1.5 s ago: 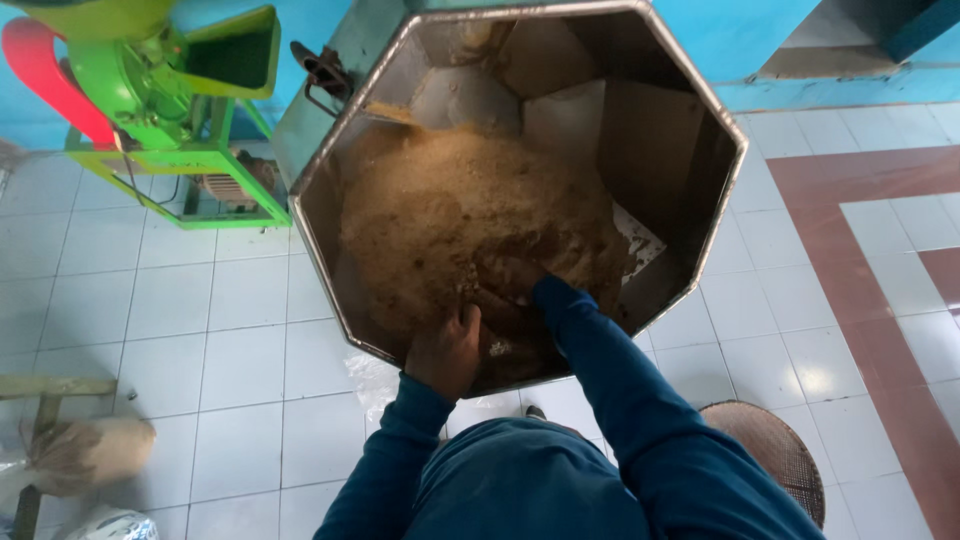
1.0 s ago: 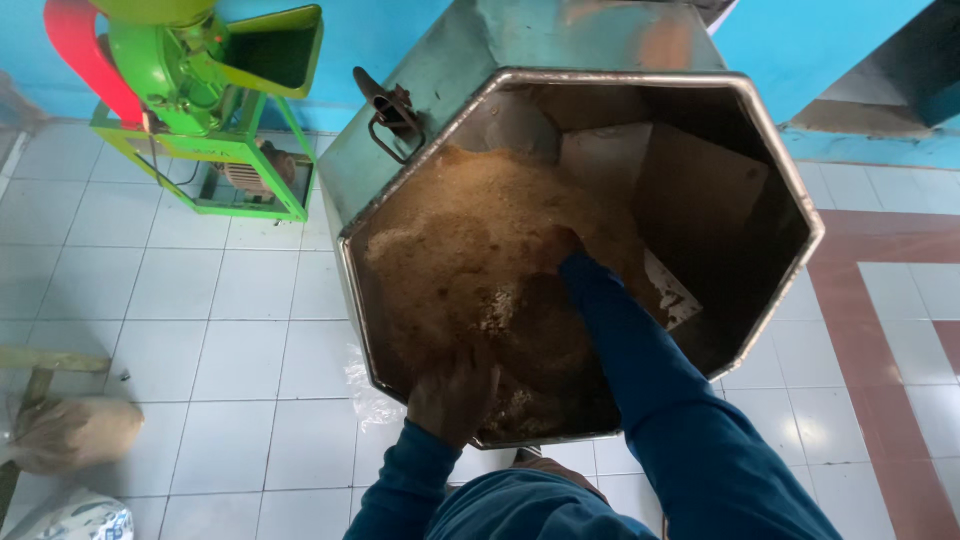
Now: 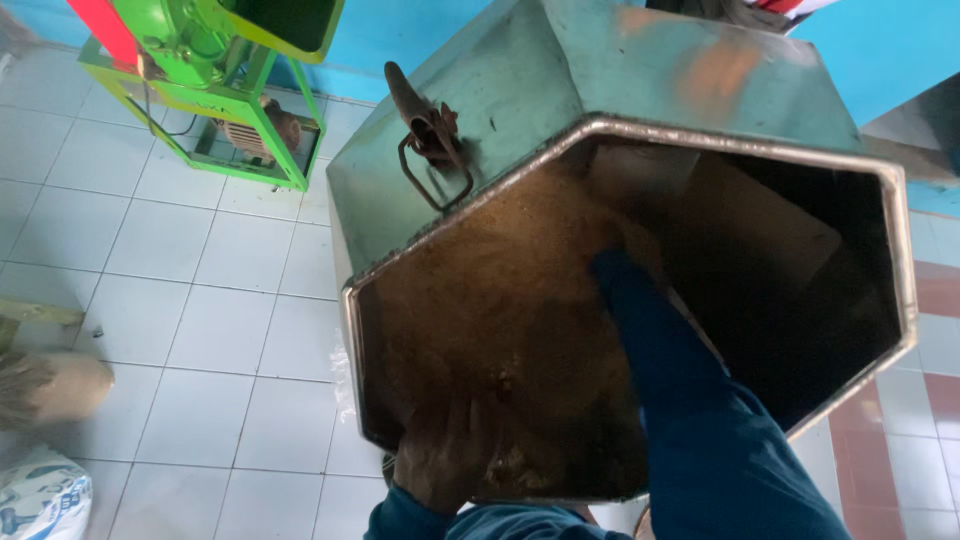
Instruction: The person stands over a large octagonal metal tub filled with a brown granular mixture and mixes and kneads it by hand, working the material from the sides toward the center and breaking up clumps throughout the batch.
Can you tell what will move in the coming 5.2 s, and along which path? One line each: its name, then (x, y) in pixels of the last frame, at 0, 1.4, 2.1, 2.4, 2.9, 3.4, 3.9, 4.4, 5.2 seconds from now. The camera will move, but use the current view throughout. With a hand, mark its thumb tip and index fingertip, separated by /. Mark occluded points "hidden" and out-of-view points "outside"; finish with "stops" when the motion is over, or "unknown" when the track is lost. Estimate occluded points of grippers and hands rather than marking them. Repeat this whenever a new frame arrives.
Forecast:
brown granular mixture: (510, 322) (523, 321) (544, 320) (543, 332) (535, 321) (520, 307) (512, 310) (515, 293) (507, 286)
left hand: (490, 412)/(479, 401) (501, 407)/(486, 397) (500, 417)/(486, 394) (506, 422)/(491, 395) (497, 406)/(480, 390) (510, 419)/(490, 416) (490, 407)/(468, 414) (495, 414)/(478, 399) (489, 395)/(471, 389)
right hand: (559, 230)/(567, 225) (487, 324)/(488, 290) (497, 273)/(513, 260) (503, 282)/(521, 255) (495, 289)/(507, 279) (563, 272)/(576, 257) (529, 312)/(539, 307) (505, 299)/(512, 295) (489, 335)/(500, 336)

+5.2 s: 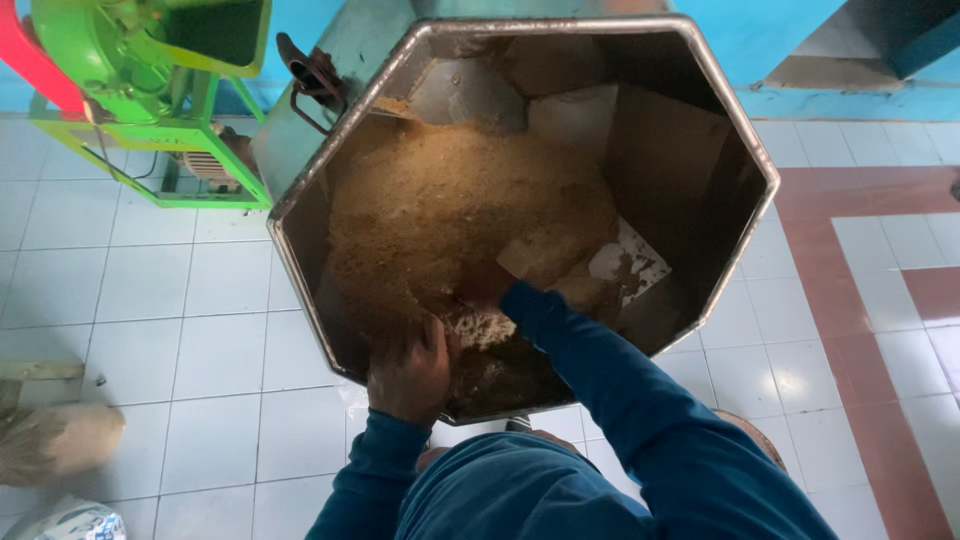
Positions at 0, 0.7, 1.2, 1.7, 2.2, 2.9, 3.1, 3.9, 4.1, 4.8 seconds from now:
brown granular mixture: (468, 247) (477, 248) (472, 249) (470, 256) (475, 254) (476, 264) (478, 264) (486, 237) (486, 244) (470, 241)
left hand: (451, 332)/(435, 331) (485, 378)/(470, 316) (473, 359)/(460, 351) (464, 348)/(449, 349) (465, 350)/(454, 350) (465, 357)/(453, 338) (463, 356)/(449, 337) (479, 343)/(466, 343) (476, 348)/(465, 348) (475, 257)/(476, 242)
right hand: (459, 296)/(471, 296) (477, 310)/(481, 295) (499, 235)/(517, 209) (440, 201)/(440, 200) (472, 205)/(473, 196) (419, 205)/(417, 194) (421, 208)/(416, 200) (410, 247)/(406, 241) (439, 223)/(437, 223) (500, 255)/(494, 271)

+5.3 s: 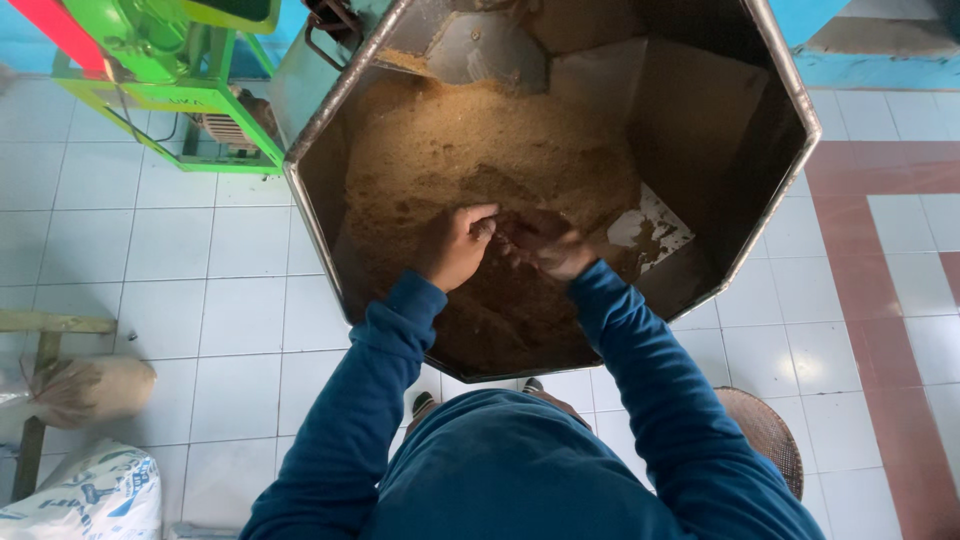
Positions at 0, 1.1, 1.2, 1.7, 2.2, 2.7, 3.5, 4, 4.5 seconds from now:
brown granular mixture: (487, 202) (489, 205) (489, 207) (486, 211) (487, 209) (488, 208) (484, 211) (489, 206) (497, 220)
left hand: (492, 224)/(494, 209) (471, 264)/(475, 255) (470, 269)/(473, 259) (475, 264)/(478, 249) (466, 260)/(470, 247) (454, 240)/(454, 237) (456, 242)/(454, 248) (470, 251)/(469, 250) (428, 209)/(428, 183)
right hand: (505, 229)/(496, 229) (502, 294)/(496, 279) (501, 315)/(490, 296) (493, 315)/(484, 298) (524, 228)/(521, 235) (499, 260)/(493, 262) (526, 242)/(530, 247) (501, 270)/(506, 268) (558, 155)/(568, 158)

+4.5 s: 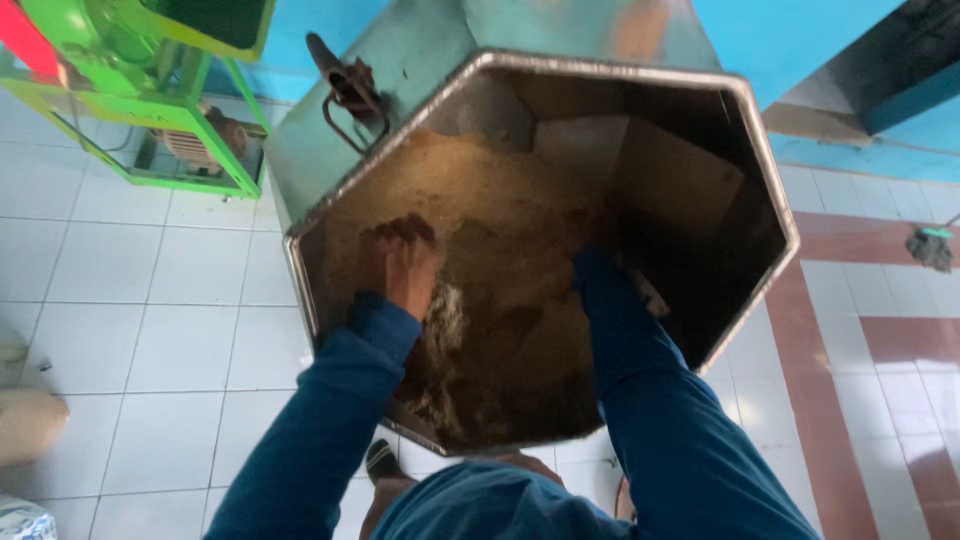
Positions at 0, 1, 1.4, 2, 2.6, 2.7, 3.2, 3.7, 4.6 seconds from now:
brown granular mixture: (477, 273) (466, 277) (473, 278) (463, 262) (463, 286) (467, 288) (464, 285) (467, 271) (469, 269)
left hand: (411, 258)/(413, 233) (390, 268)/(382, 234) (403, 269)/(398, 230) (420, 267)/(419, 224) (430, 342)/(413, 301) (431, 348)/(410, 309) (431, 344)/(403, 310) (438, 334)/(413, 302) (432, 324)/(431, 302)
right hand: (539, 214)/(547, 217) (499, 228)/(507, 223) (511, 225)/(519, 219) (422, 272)/(425, 259) (486, 233)/(488, 226) (482, 235)/(483, 229) (481, 227)/(483, 221) (496, 269)/(493, 263) (506, 252)/(506, 255)

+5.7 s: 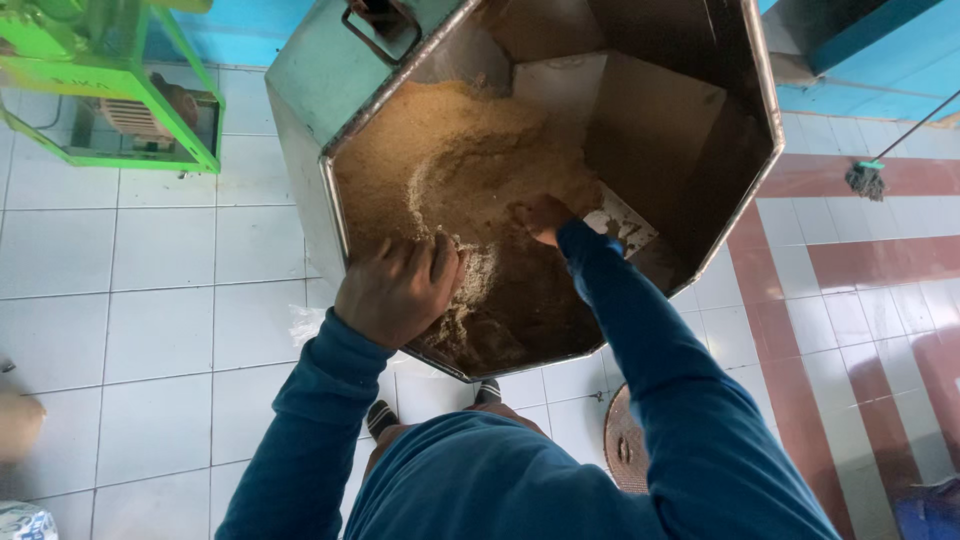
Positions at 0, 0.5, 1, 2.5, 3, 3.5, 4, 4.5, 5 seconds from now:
left hand: (460, 261)/(443, 241) (457, 265)/(437, 244) (444, 268)/(422, 247) (445, 257)/(437, 238) (449, 265)/(442, 247) (451, 269)/(447, 253) (456, 276)/(451, 255) (457, 276)/(452, 258) (449, 276)/(443, 257)
right hand: (507, 211)/(503, 208) (498, 177)/(493, 171) (484, 209)/(475, 198) (460, 223)/(450, 217) (424, 254)/(422, 251) (507, 285)/(498, 272) (547, 303)/(538, 292) (489, 273)/(487, 253) (514, 219)/(518, 219)

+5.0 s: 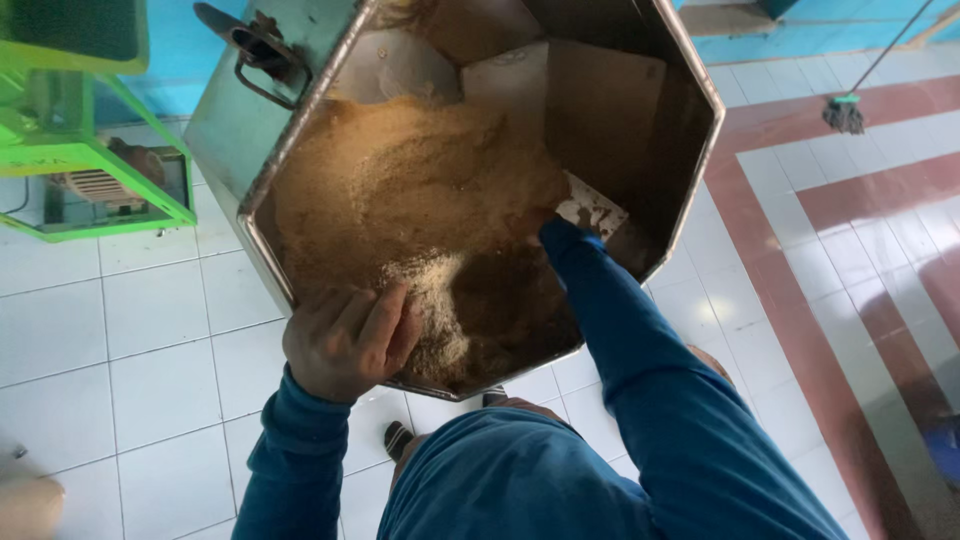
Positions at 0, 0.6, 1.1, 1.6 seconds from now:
brown granular mixture: (420, 225) (406, 255) (422, 243) (426, 229)
left hand: (410, 301)/(401, 284) (390, 306)/(367, 276) (380, 288)/(352, 268) (398, 282)/(371, 267)
right hand: (485, 223)/(490, 221) (409, 170)/(415, 165) (315, 204)/(309, 186) (381, 182)/(372, 178)

